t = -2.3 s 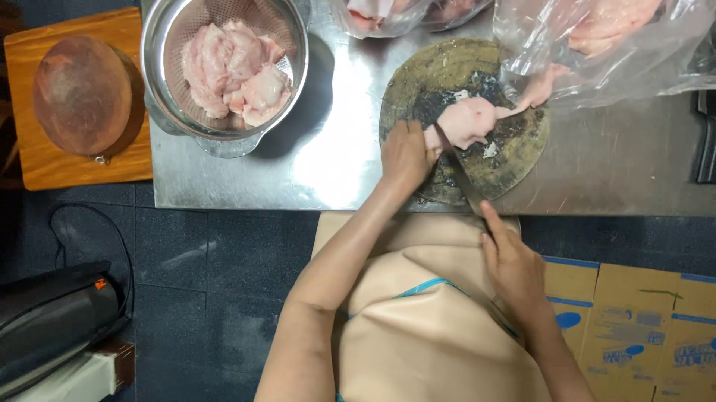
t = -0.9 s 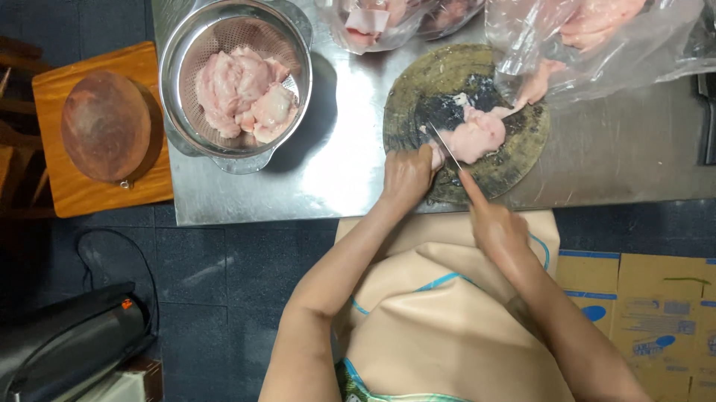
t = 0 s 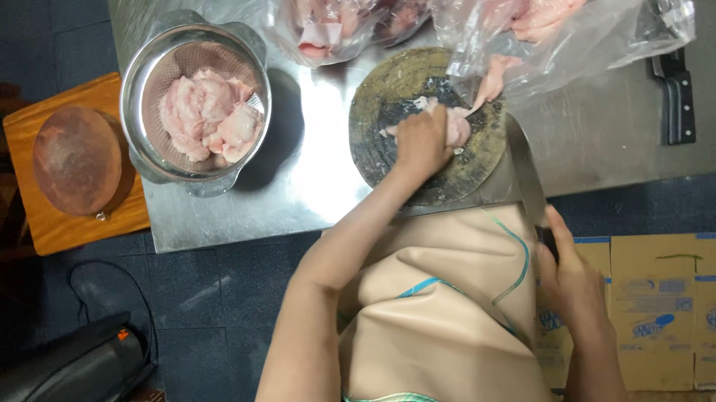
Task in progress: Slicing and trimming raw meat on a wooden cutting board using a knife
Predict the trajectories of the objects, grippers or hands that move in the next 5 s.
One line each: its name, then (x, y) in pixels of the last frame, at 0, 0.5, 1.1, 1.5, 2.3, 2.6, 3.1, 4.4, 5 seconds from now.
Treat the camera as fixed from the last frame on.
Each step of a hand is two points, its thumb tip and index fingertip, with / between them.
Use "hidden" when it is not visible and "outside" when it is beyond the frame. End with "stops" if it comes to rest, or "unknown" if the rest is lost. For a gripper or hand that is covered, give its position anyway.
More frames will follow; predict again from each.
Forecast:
black-handled kitchen knife: (531, 192) (435, 107) (498, 149) (537, 150) (451, 165) (392, 128) (443, 187) (530, 166) (545, 155)
rounded pale chunk of fatty meat: (453, 127) (400, 151) (68, 78) (218, 146) (218, 146) (218, 146) (218, 146) hidden hidden
thin strip of pink meat: (490, 83) (490, 83) (490, 83) (466, 106) (400, 131) (412, 129) (420, 128) (422, 130) (207, 90)
left hand: (442, 150)/(436, 121) (395, 160)/(389, 139) (108, 96)/(92, 65) (441, 146)/(421, 132) (341, 161)/(343, 169) (382, 148)/(378, 134) (389, 128)/(377, 128) (392, 133)/(406, 113) (218, 128)/(205, 96)
right hand: (539, 253)/(548, 211) (465, 166)/(456, 126) (510, 206)/(516, 168) (536, 214)/(554, 175) (475, 216)/(472, 179) (420, 172)/(407, 141) (486, 238)/(469, 204) (534, 233)/(553, 195) (540, 217)/(563, 184)

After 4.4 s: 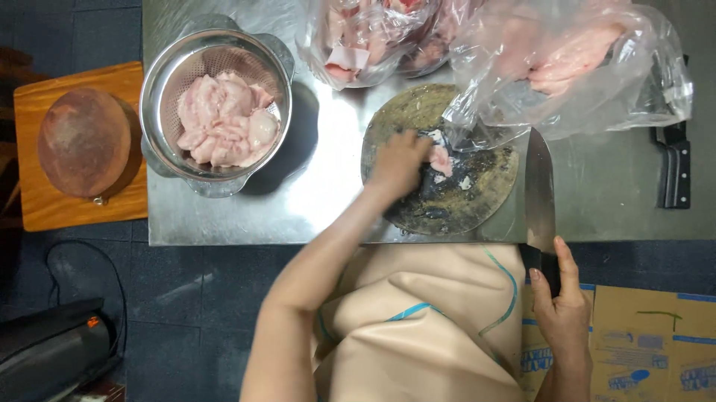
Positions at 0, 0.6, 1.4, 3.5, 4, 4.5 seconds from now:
black-handled kitchen knife: (540, 210) (555, 201) (561, 205) hidden (596, 197) (611, 206)
thin strip of pink meat: (440, 160) (242, 93) hidden hidden hidden hidden
long flat slab of fatty meat: hidden hidden (484, 50) (419, 160) (446, 160) (563, 102)
clear plastic bag: (571, 69) (571, 69) (571, 69) (571, 69) (589, 93) (597, 100)
left hand: (408, 157)/(424, 140) (241, 129)/(235, 97) (485, 81)/(507, 69) (387, 158)/(383, 157) (519, 67)/(496, 71) (555, 108)/(552, 101)
right hand: (537, 276)/(560, 242) (543, 260)/(569, 231) (536, 248)/(565, 228) (656, 258)/(657, 266) (575, 261)/(611, 230) (579, 273)/(619, 243)

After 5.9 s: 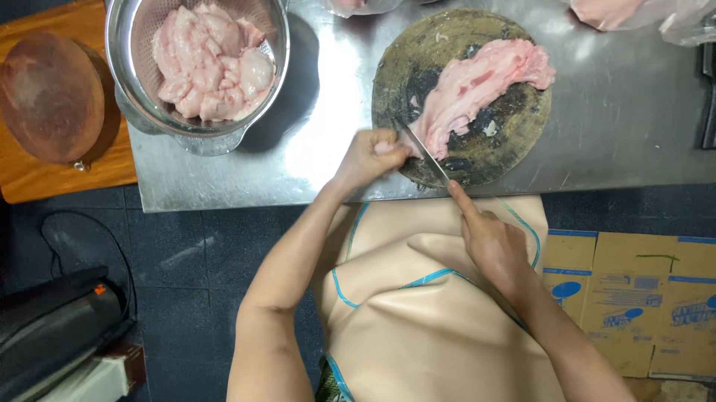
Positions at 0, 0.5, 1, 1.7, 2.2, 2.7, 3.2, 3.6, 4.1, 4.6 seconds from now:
black-handled kitchen knife: (432, 163) (412, 144) (436, 171) (561, 156) (599, 160) (517, 149) (517, 147) (516, 146) (532, 145) (453, 156)
long flat slab of fatty meat: (475, 87) (475, 87) (474, 86) (500, 57) (512, 78) (437, 121) (437, 121) (438, 122) (446, 119) (450, 118)
trimmed end piece of fatty meat: (388, 146) (388, 145) (205, 85) (185, 94) (185, 94) (185, 94) hidden hidden hidden hidden
left hand: (410, 155)/(394, 164) (382, 124)/(368, 146) (190, 42)/(188, 57) (458, 50)/(461, 44) (487, 50)/(471, 63) (337, 134)/(346, 130) (356, 109)/(362, 108) (378, 132)/(379, 124) (441, 150)/(434, 102) (426, 119)/(422, 117)
right hand: (466, 218)/(452, 183) (453, 201)/(432, 166) (471, 225)/(461, 186) (555, 222)/(581, 183) (576, 225)/(611, 188) (527, 204)/(536, 164) (526, 199)/(538, 162) (525, 198)/(537, 161) (533, 217)/(549, 178) (468, 218)/(469, 180)

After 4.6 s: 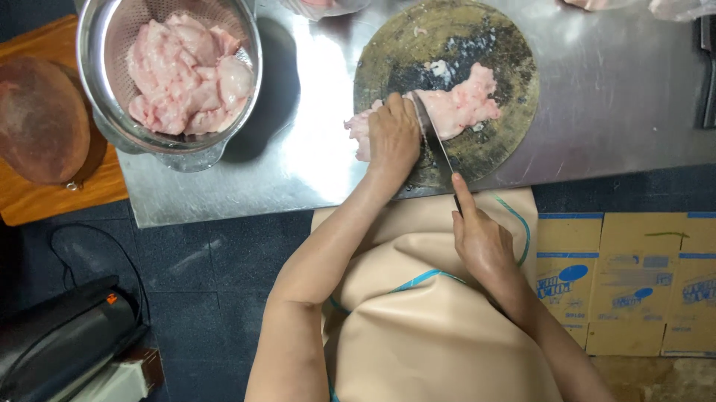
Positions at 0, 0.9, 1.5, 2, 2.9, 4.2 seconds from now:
black-handled kitchen knife: (439, 153) (452, 159) (440, 141) (564, 150) (493, 96) (477, 95)
long flat slab of fatty meat: (434, 113) (444, 113) (446, 114) (463, 107) (193, 98) (193, 98)
left hand: (408, 117)/(404, 115) (416, 106)/(415, 108) (405, 129)/(394, 116) (471, 124)/(468, 79) (291, 93)/(279, 52) outside
right hand: (457, 215)/(456, 177) (467, 212)/(467, 170) (466, 198)/(457, 156) (552, 225)/(585, 189) (510, 155)/(514, 125) (488, 130)/(499, 100)

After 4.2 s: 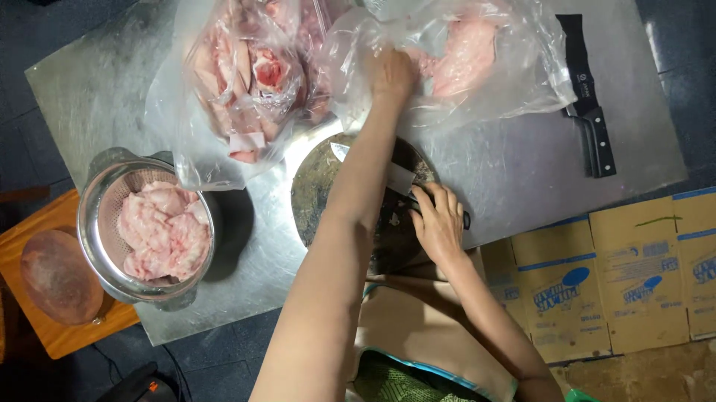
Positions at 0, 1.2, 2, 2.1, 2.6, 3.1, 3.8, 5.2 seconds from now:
black-handled kitchen knife: (401, 181) (391, 179) (391, 179) (391, 179) (391, 179) (391, 178) (399, 195) (386, 202)
small pink piece of meat: (418, 61) (413, 201) (387, 218) (389, 222) (317, 218) (176, 242) hidden hidden
small pink piece of meat: hidden hidden (326, 220) (326, 220) (326, 220) (326, 220) (146, 269) hidden
tiny pink meat scrap: hidden hidden (404, 210) (408, 210) (577, 137) stops
large thick piece of fatty meat: (465, 56) (465, 56) (465, 56) (465, 56) (465, 56) (465, 56) (465, 56) (476, 80)
clear plastic bag: (447, 65) (447, 65) (447, 65) (447, 65) (447, 65) (447, 65) (447, 65) (458, 107)
left hand: (403, 75)/(399, 81) (391, 165)/(392, 166) (385, 211)/(400, 206) (380, 214)/(395, 208) (321, 235)/(324, 198) (183, 234)/(176, 226) (160, 267)/(153, 247) (478, 82)/(484, 82)
right hand: (414, 211)/(415, 187) (419, 193)/(419, 175) (399, 214)/(404, 211) (412, 215)/(415, 210) (523, 178)/(529, 163) (442, 206)/(434, 180) (437, 231)/(430, 210) (487, 90)/(526, 12)

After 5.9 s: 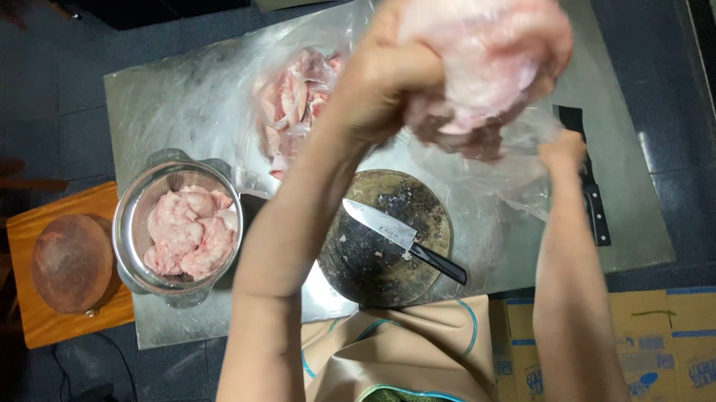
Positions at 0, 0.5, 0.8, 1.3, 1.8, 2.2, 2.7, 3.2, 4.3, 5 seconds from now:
black-handled kitchen knife: (402, 236) (402, 236) (404, 231) (493, 293) (407, 224) (411, 213) (414, 215) (384, 264) (374, 253) (384, 265)
large thick piece of fatty meat: (487, 67) (380, 143) (379, 182) (385, 204) (385, 207) (371, 211) (378, 213) (389, 207) stops
clear plastic bag: (509, 162) (549, 92) (567, 113) (567, 113) hidden hidden hidden hidden hidden hidden
left hand: (433, 99)/(495, 57) (372, 160)/(395, 143) (374, 191)/(372, 192) (376, 249)/(360, 228) (371, 268)/(359, 232) (359, 257)/(355, 222) (333, 252)/(333, 237) (368, 234)/(353, 223) (354, 232)/(352, 234) (356, 238)/(341, 231)
right hand: (550, 148)/(553, 141) (565, 129)/(617, 103) (423, 262)/(420, 237) (510, 333)/(511, 307) (436, 253)/(442, 249) (440, 240)/(448, 236) (441, 244)/(449, 241) (423, 293)/(414, 263) (412, 286)/(398, 257) (423, 299)/(414, 266)

